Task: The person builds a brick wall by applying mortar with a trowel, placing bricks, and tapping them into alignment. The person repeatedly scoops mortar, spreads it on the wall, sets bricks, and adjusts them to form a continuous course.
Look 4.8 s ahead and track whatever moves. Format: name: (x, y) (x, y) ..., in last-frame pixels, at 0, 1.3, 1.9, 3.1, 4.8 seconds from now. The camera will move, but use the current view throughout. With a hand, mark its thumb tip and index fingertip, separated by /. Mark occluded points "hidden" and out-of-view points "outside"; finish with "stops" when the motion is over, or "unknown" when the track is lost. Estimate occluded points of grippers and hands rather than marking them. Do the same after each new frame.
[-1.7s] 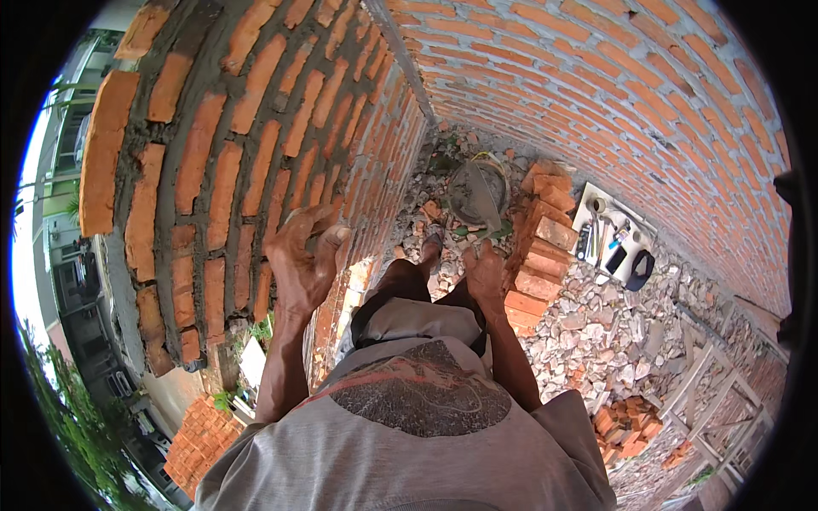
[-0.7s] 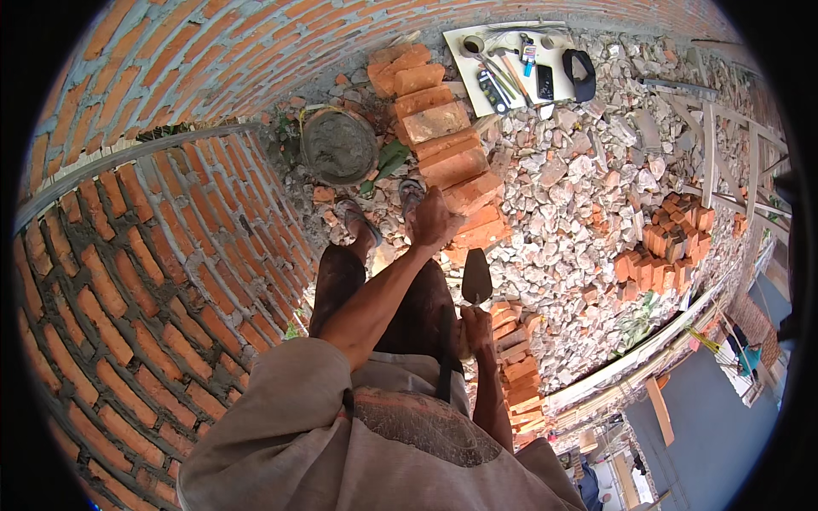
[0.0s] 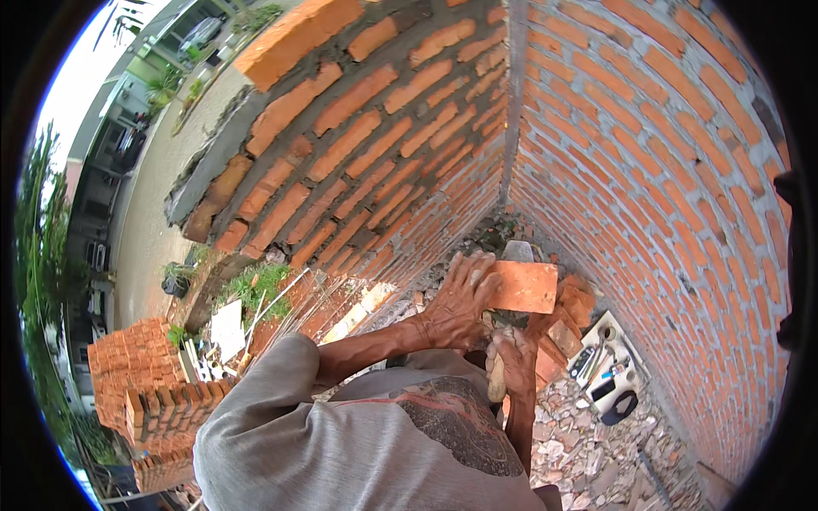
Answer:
steel trowel with wooden handle: (509, 326) (530, 286) (527, 282) outside (274, 202)
full-size orange brick: (518, 286) (189, 134) (205, 134) (197, 140) (201, 144)
left hand: (480, 325)/(494, 274) (199, 177)/(181, 112) (214, 162)/(202, 111) (193, 165)/(198, 125) (199, 165)/(197, 134)
right hand: (497, 338)/(493, 338) (518, 310)/(519, 308) (513, 311)/(518, 305) (410, 56)/(422, 34) (302, 167)/(313, 158)

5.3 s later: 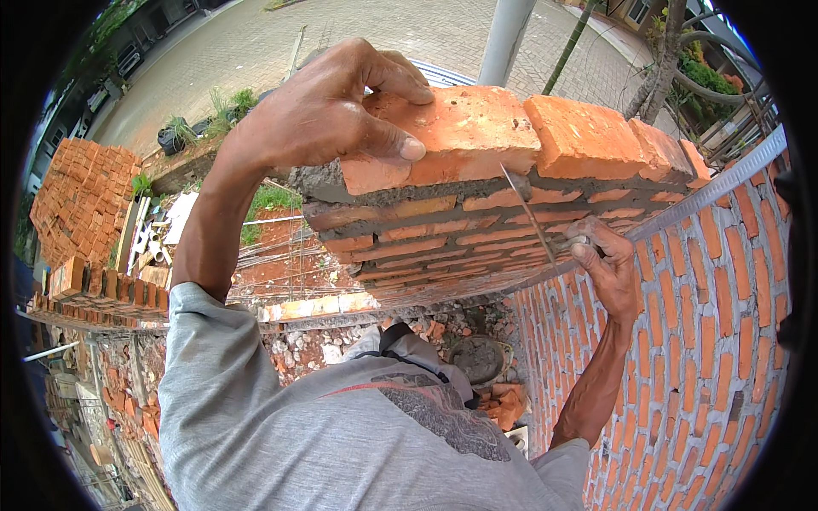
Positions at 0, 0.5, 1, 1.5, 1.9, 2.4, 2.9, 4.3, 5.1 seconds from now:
steel trowel with wooden handle: (534, 220) (526, 338) (485, 409) (397, 411) (379, 387) (381, 386) (380, 386) (532, 391) (535, 368)
orange half brick: hidden hidden hidden hidden hidden hidden hidden (374, 328) (343, 133)
left hand: (414, 159)/(419, 95) (187, 137)/(204, 134) (330, 342)/(322, 343) (418, 350)/(416, 341) (425, 372)/(425, 365) (432, 343)/(432, 346) (439, 353)/(438, 355) (341, 418)/(376, 284) (328, 178)/(314, 110)
right hand: (573, 247)/(569, 238) (534, 358)/(533, 356) (483, 408)/(480, 409) (385, 414)/(383, 417) (369, 387)/(364, 390) (374, 383)/(368, 386) (371, 385)/(366, 389) (517, 408)/(524, 405) (521, 393)/(528, 394)

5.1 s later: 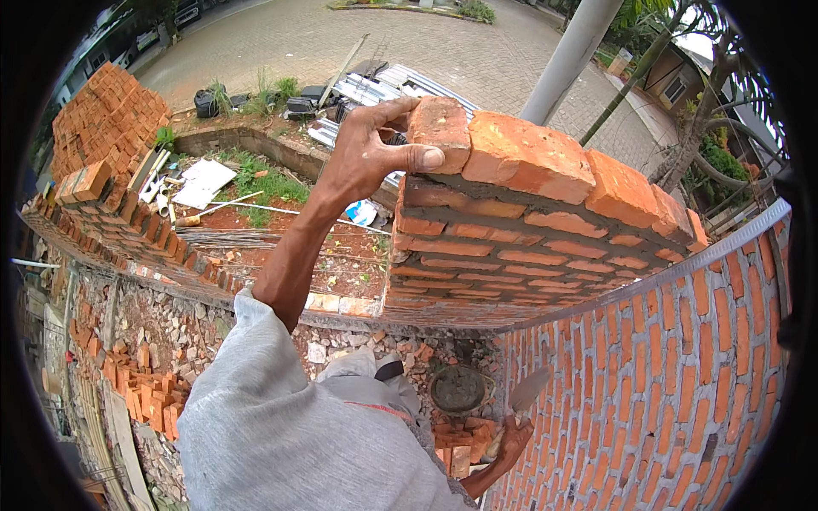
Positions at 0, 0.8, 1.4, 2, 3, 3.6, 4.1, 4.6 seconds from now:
steel trowel with wooden handle: (525, 396) (573, 109) (552, 93) (552, 82) (571, 179) (424, 252) (483, 351) (429, 425)
left hand: (442, 161)/(424, 107) (451, 182)/(433, 95) (450, 184)/(428, 100) (434, 176)/(424, 98) (419, 148)/(420, 92) (366, 134)/(374, 103) (310, 283)/(301, 289) (352, 338)/(339, 337)
right hand: (509, 417)/(514, 419) (622, 220)/(634, 186) (621, 184)/(622, 156) (618, 184)/(619, 153) (573, 272)/(581, 258) (459, 299)/(469, 298) (481, 387)/(489, 386) (418, 443)/(419, 443)

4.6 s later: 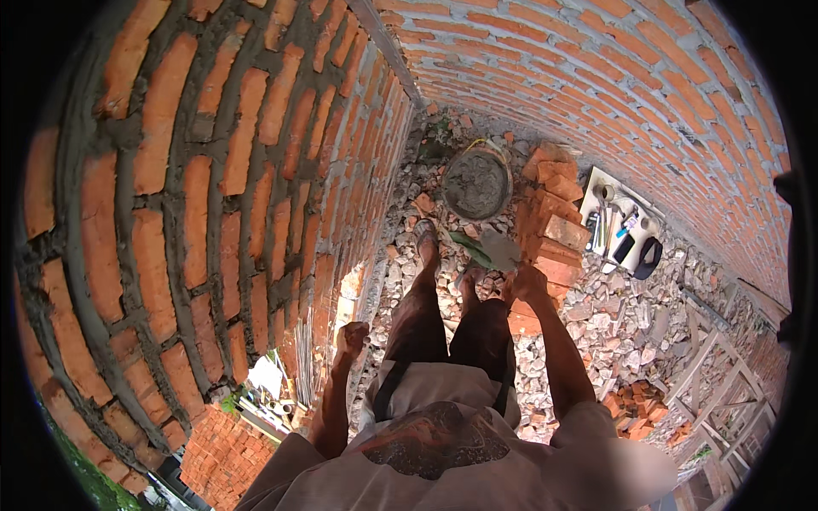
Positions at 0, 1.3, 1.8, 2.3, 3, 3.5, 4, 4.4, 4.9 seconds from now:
steel trowel with wooden handle: (504, 253) (474, 216) (475, 195) (477, 162) hidden hidden hidden hidden hidden
left hand: (368, 323)/(367, 333) (424, 320)/(402, 312) (425, 320)/(402, 312) (426, 296)/(415, 299) (373, 281)/(368, 286) (359, 287)/(356, 292) (364, 281)/(364, 286) stops
right hand: (519, 277)/(520, 274) (473, 232)/(478, 234) (471, 213)/(478, 214) (503, 214)/(510, 203) unknown

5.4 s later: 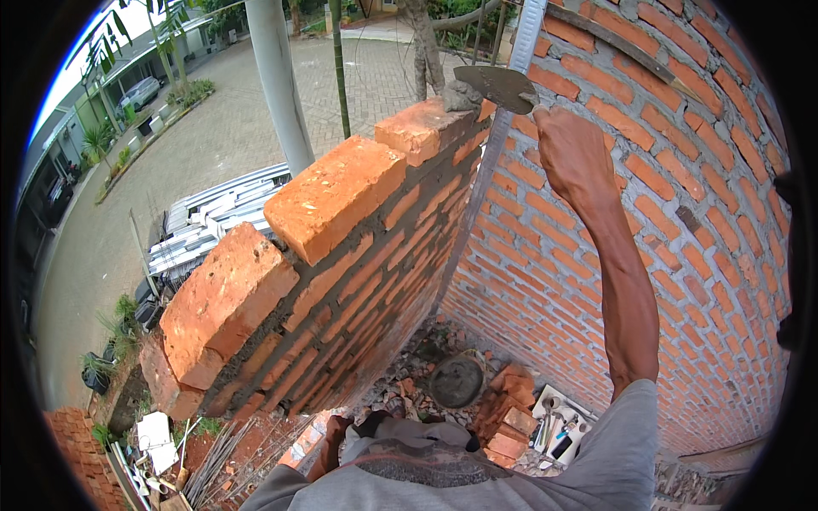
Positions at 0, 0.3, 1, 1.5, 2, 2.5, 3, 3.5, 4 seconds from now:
steel trowel with wooden handle: (501, 89) (500, 86) (463, 199) (494, 71) (485, 61) (482, 83) (505, 104) (488, 102) (431, 120)
left hand: (353, 422)/(353, 421) (353, 417)/(347, 421) (349, 416)/(342, 426) (353, 422)/(351, 422) (348, 422)/(342, 433) (352, 416)/(344, 427) (351, 416)/(345, 429) (356, 423)/(353, 426) (357, 416)/(350, 422)
right hand: (545, 143)/(552, 130) (548, 143)/(548, 130) (474, 230)/(463, 229) (532, 96)/(537, 91) (533, 92)/(543, 86) (533, 110)/(542, 106) (553, 115)/(562, 114) (538, 119)/(553, 117) (499, 145)/(515, 143)

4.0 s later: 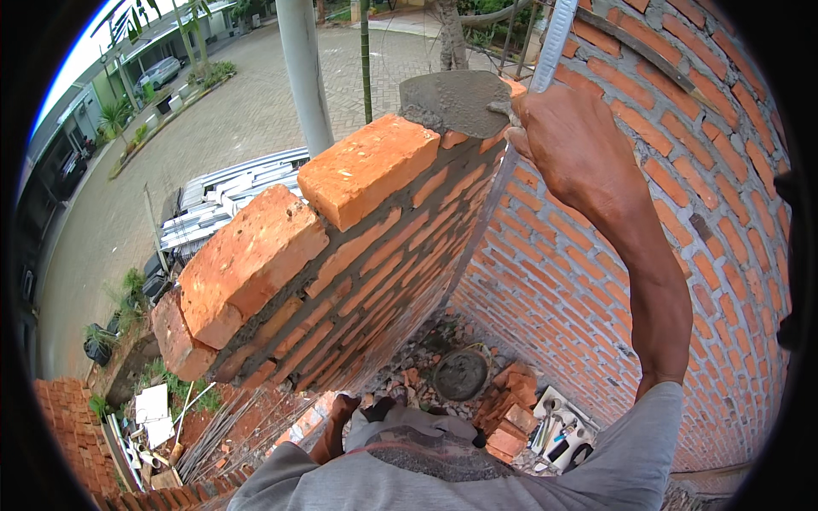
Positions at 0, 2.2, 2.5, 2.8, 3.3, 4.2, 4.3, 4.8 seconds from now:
steel trowel with wooden handle: (465, 105) (468, 111) (466, 89) (429, 200) (464, 392) (468, 385) (481, 371) (493, 224)
left hand: (360, 401)/(352, 406) (357, 405)/(348, 414) (353, 405)/(347, 416) (351, 411)/(341, 421) (319, 455)/(310, 464) (318, 484)/(316, 493) (329, 476)/(327, 484) (363, 443)/(362, 458)
right hand: (528, 134)/(543, 133) (506, 97)/(539, 115) (513, 123)/(524, 155) (445, 255)/(441, 260) (468, 407)/(469, 405) (476, 401)/(479, 396) (494, 391)/(497, 383) (564, 259)/(555, 246)

